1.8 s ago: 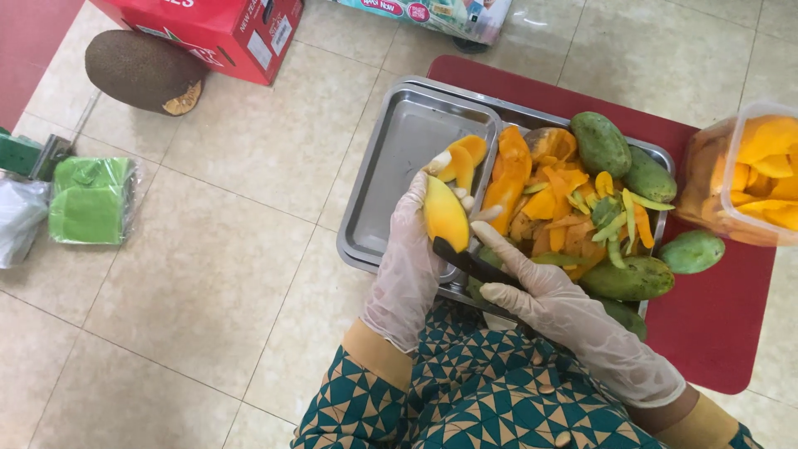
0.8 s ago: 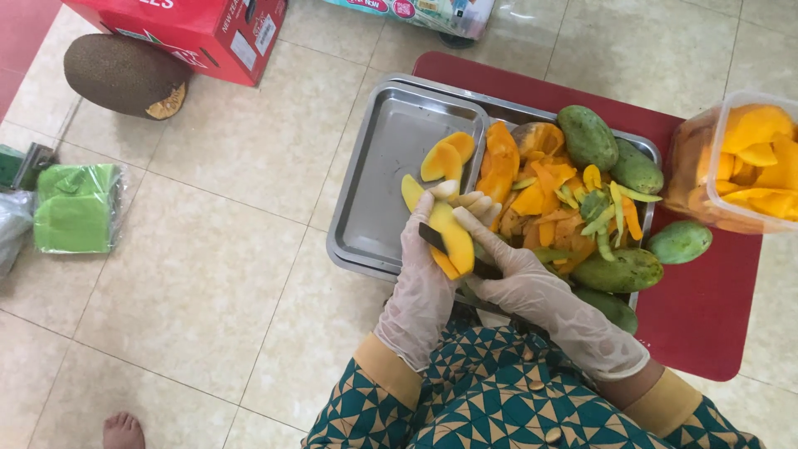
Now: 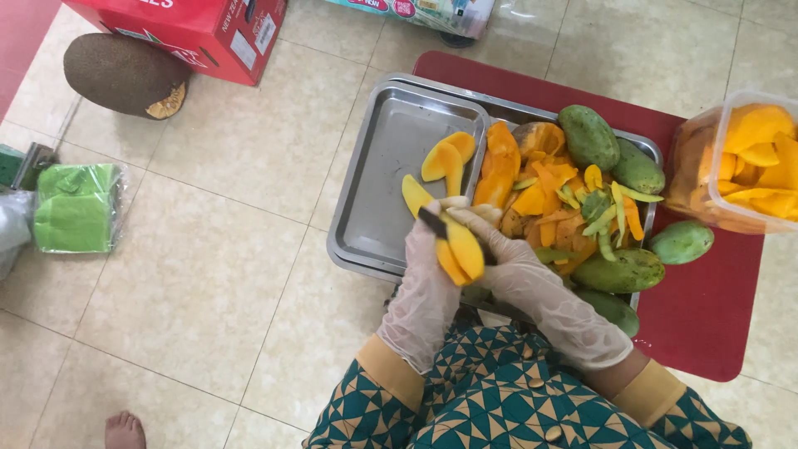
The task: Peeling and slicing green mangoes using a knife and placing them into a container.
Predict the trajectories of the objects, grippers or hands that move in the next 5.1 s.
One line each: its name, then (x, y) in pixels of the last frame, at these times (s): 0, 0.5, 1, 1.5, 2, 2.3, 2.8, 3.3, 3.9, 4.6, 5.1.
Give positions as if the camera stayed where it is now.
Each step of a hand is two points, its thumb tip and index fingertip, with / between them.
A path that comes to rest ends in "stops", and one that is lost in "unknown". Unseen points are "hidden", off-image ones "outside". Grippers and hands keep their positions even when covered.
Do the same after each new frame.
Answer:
dark-bladed knife: (471, 247) (486, 233) (486, 240) (474, 243) (478, 233) (480, 222) (458, 175) (502, 177) (716, 261) (771, 309) outside
peeled yellow mango core: (454, 252) (462, 238) (464, 246) (470, 245) (476, 238) (467, 255) (428, 233) (415, 230) (553, 180) (545, 181) (539, 182)
thin yellow mango slice: (465, 247) (477, 229) (479, 239) (485, 230) (491, 223) (487, 241) (451, 199) (398, 160) stops
left hand: (431, 201)/(458, 197) (460, 215)/(459, 193) (465, 242)/(465, 206) (467, 228)/(473, 219) (479, 229)/(487, 216) (464, 237)/(470, 218) (423, 236)/(424, 196) (415, 230)/(408, 195) (534, 182)/(552, 147) (600, 159)/(600, 133) (675, 282)/(662, 227)
right hand: (455, 252)/(457, 210) (462, 256)/(474, 189) (467, 261)/(472, 196) (468, 268)/(454, 208) (488, 269)/(464, 202) (462, 256)/(454, 198) (464, 202)/(457, 153) (502, 200)/(499, 134) (686, 270)/(717, 211) (763, 296)/outside (794, 337)/outside

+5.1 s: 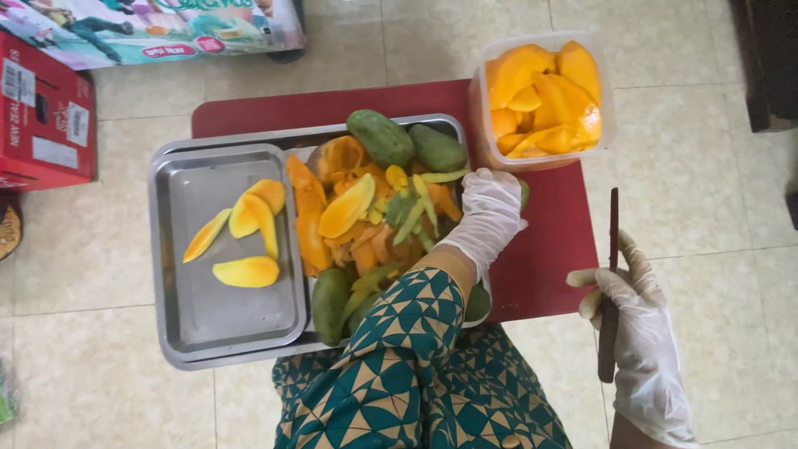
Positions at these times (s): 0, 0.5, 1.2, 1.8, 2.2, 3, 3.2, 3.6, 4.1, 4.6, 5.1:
dark-bladed knife: (611, 281) (628, 278) (431, 300) (364, 304) (339, 301) (346, 291) (345, 282) (323, 327) (353, 315) (364, 295) (375, 294)
green mango: (514, 195) (530, 215) (404, 263) (328, 282) (300, 290) (311, 300) (308, 299) (317, 276) (306, 291) (331, 283) (324, 255)
left hand: (528, 232)/(502, 184) (532, 246)/(524, 184) (420, 294)/(394, 227) (352, 311)/(318, 242) (326, 317)/(295, 257) (343, 326)/(309, 258) (343, 330)/(302, 251) (293, 251)/(325, 253) (281, 257)/(308, 268) (300, 251)/(328, 254) (294, 232)/(320, 237)
right hand: (600, 268)/(610, 230) (621, 276)/(628, 225) (423, 322)/(428, 245) (353, 333)/(355, 266) (330, 324)/(330, 268) (338, 313)/(328, 268) (337, 309)/(332, 266) (327, 348)/(308, 268) (347, 335)/(337, 254) (338, 320)/(336, 242) (363, 313)/(363, 243)

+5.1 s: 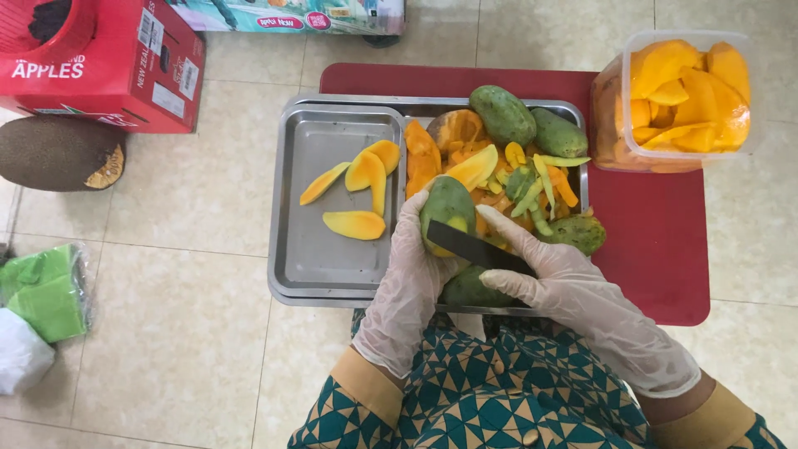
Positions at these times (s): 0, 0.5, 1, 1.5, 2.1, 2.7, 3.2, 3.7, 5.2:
dark-bladed knife: (501, 259) (496, 247) (487, 238) (499, 255) (496, 241) (543, 246) (516, 285) (514, 280) (518, 242)
green mango: (448, 216) (456, 226) (455, 233) (457, 236) (463, 259) (467, 245) (464, 233) (465, 232) (478, 258)
left hand: (426, 189)/(442, 200) (437, 190)/(446, 183) (434, 201)/(446, 191) (441, 208)/(449, 203) (458, 213)/(475, 220) (455, 211)/(482, 224) (445, 202)/(472, 210) (446, 205)/(475, 212) (472, 223)/(474, 218)
right hand: (489, 275)/(493, 209) (477, 254)/(482, 192) (469, 247)/(472, 196) (483, 269)/(489, 205) (484, 252)/(481, 209) (537, 237)/(519, 207) (507, 302)/(508, 233) (504, 297)/(511, 227) (510, 253)/(504, 210)

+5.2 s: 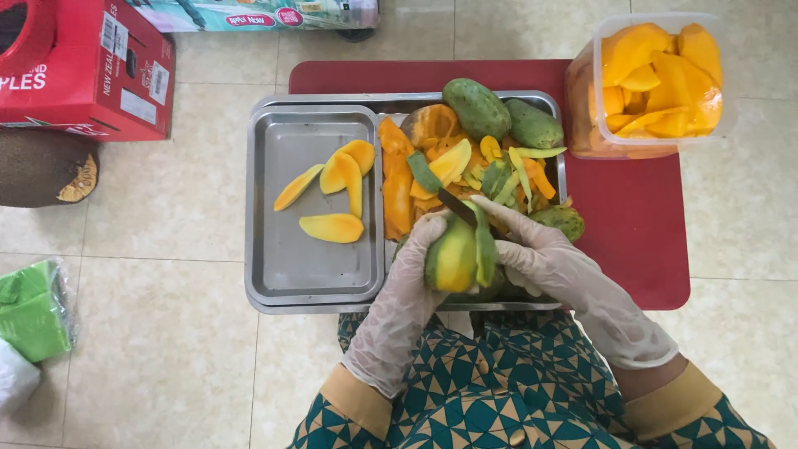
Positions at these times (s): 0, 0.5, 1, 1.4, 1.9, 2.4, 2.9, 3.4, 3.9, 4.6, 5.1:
dark-bladed knife: (496, 234) (499, 247) (515, 250) (509, 269) (482, 276) (488, 269) (485, 252) (486, 222) (499, 236) (478, 271) (475, 259)
green mango: (456, 253) (450, 267) (448, 259) (422, 232) (427, 229) (430, 227) (441, 240) (459, 254) (457, 267) (433, 229) (440, 235)
left hand: (448, 218)/(451, 213) (448, 236)/(464, 239) (442, 229)/(466, 234) (397, 205)/(431, 214) (405, 207)/(446, 215) (406, 201)/(426, 200) (430, 200)/(439, 201) (444, 224)/(445, 211) (448, 236)/(461, 225) (414, 201)/(429, 207) (421, 197)/(435, 204)
right hand: (489, 247)/(482, 202) (482, 249)/(462, 221) (517, 207)/(483, 246) (509, 239)/(478, 270) (474, 296)/(477, 223) (481, 285)/(477, 216) (467, 266)/(466, 198) (468, 235)/(462, 193) (484, 219)/(463, 209) (445, 298)/(449, 226) (470, 279)/(472, 211)

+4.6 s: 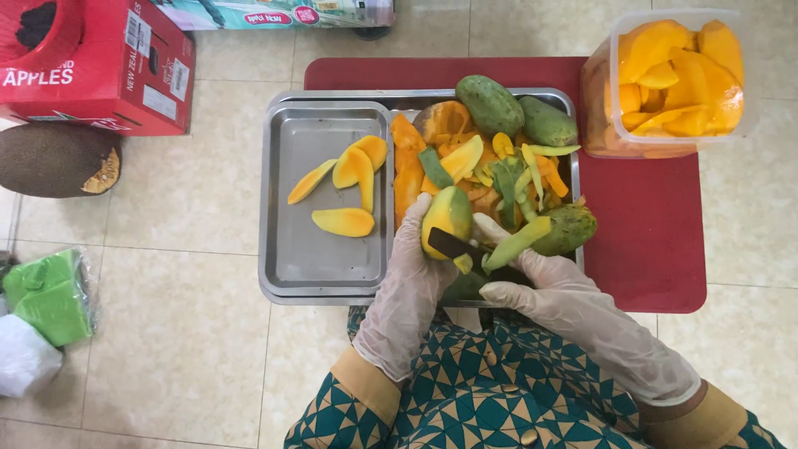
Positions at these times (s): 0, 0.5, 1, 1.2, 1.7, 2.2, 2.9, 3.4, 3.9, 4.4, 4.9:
dark-bladed knife: (491, 264) (489, 252) (495, 214) (505, 238) (503, 247) (497, 228) (504, 230) (521, 236) (521, 238) (489, 233) (483, 210)
green mango: (446, 223) (454, 229) (474, 245) (458, 230) (451, 234) (458, 250) (462, 260) (455, 252) (439, 207) (445, 197) (447, 193)
left hand: (428, 195)/(443, 201) (436, 191)/(449, 199) (464, 206)/(461, 202) (446, 194)/(449, 197) (438, 198)/(437, 201) (451, 221)/(448, 208) (459, 235)/(469, 222) (449, 223)/(471, 211) (418, 176)/(445, 188) (433, 151)/(458, 160) (436, 153)/(451, 164)
right hand: (458, 290)/(463, 220) (483, 272)/(487, 205) (489, 234)/(481, 191) (496, 255)/(490, 199) (488, 254)/(485, 197) (481, 246)/(476, 193) (507, 234)/(477, 204) (526, 196)/(484, 226) (493, 240)/(479, 194) (482, 253)/(476, 193) (472, 228)/(471, 169)

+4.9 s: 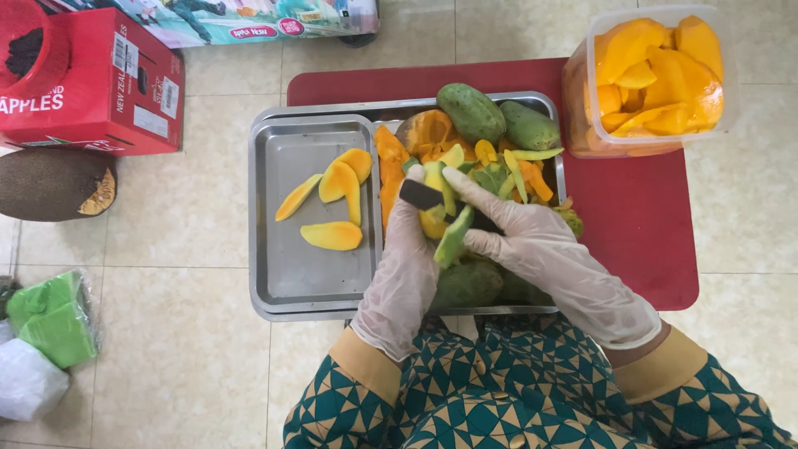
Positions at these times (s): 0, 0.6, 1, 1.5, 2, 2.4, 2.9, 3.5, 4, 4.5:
dark-bladed knife: (471, 218) (487, 218) (483, 206) (472, 196) (476, 203) (502, 230) (482, 253) (473, 219) (467, 215) (464, 200)
green mango: (435, 202) (438, 193) (446, 206) (431, 211) (439, 212) (437, 213) (427, 208) (437, 218) (432, 214) (440, 221)
left hand: (422, 163)/(438, 173) (417, 161)/(429, 170) (431, 166)/(434, 168) (416, 175)/(424, 172) (426, 193)/(429, 178) (414, 182)/(442, 185) (407, 167)/(429, 178) (421, 179)/(440, 187) (414, 179)/(429, 181) (418, 187)/(424, 181)
right hand: (460, 237)/(457, 178) (470, 225)/(467, 173) (466, 214)/(467, 165) (462, 210)/(461, 170) (467, 201)/(459, 174) (482, 201)/(470, 230) (470, 268)/(476, 212) (457, 230)/(462, 181) (452, 226)/(451, 179) (450, 222)/(453, 181)

